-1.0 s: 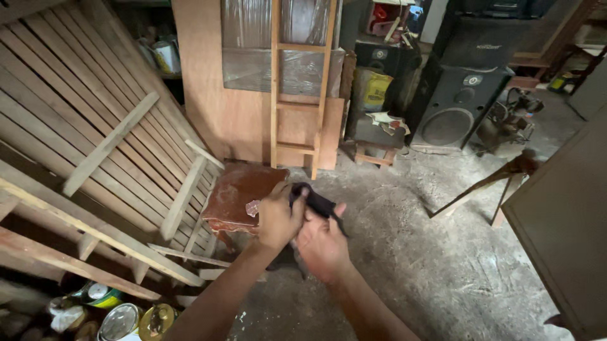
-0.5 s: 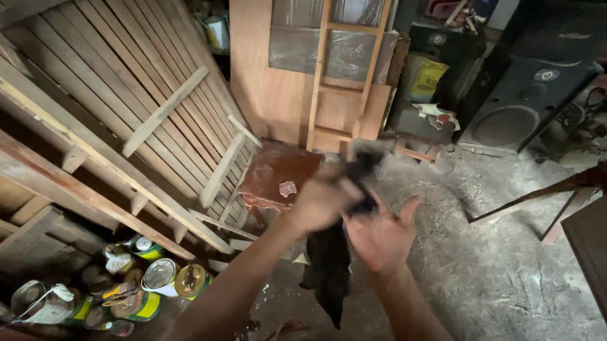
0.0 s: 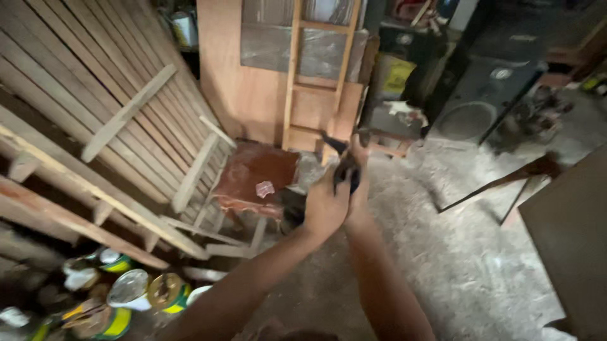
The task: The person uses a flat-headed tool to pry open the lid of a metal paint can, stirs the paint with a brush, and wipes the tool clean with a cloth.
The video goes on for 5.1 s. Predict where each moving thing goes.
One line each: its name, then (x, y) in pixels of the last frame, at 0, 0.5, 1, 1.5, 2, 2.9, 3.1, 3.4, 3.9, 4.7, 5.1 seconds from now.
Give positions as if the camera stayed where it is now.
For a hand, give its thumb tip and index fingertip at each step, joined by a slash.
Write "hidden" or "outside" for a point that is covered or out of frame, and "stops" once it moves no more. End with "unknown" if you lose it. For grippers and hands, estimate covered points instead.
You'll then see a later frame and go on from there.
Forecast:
black cloth rag: (313, 199) (324, 249) (339, 197) (328, 250) (341, 196) (327, 228) (339, 197) (331, 209) (316, 195) (325, 236) (373, 247)
left hand: (340, 177)/(338, 169) (338, 163)/(334, 169) (349, 169)/(344, 175) (362, 170)/(350, 170) (339, 169)/(338, 177) (342, 192)/(337, 185) (358, 197)/(349, 180) (347, 193)/(342, 180) (300, 177)/(312, 176) (348, 189)/(354, 178) (327, 192)/(352, 176)
right hand: (366, 164)/(338, 159) (336, 155)/(347, 137) (377, 138)/(362, 128) (351, 166)/(348, 155) (429, 151)/(389, 104) (319, 109)/(334, 91) (298, 147)/(299, 130) (298, 165)/(297, 155) (318, 183)/(332, 168) (374, 181)/(360, 171) (375, 178)/(391, 145)

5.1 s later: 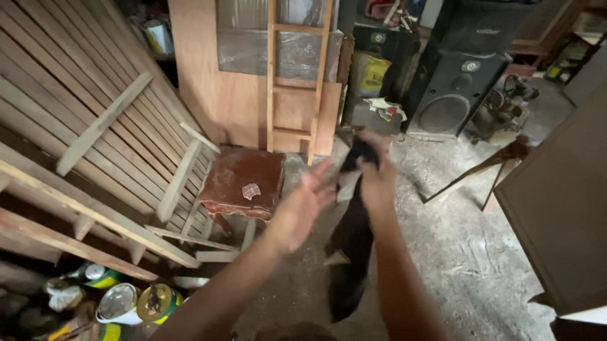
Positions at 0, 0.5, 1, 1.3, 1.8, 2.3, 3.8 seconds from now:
black cloth rag: (354, 227) (320, 214) (312, 216) (263, 233) (243, 259) (214, 286) (206, 229)
left hand: (304, 175)/(328, 160) (277, 170)/(311, 177) (230, 188)/(265, 158) (246, 155)/(250, 138) (231, 272)/(231, 255) (203, 284)/(203, 268) outside
right hand: (350, 159)/(363, 127) (318, 149)/(308, 154) (309, 150)/(308, 146) (205, 233)/(198, 223) (236, 200)/(242, 193) (218, 297)/(232, 266) outside

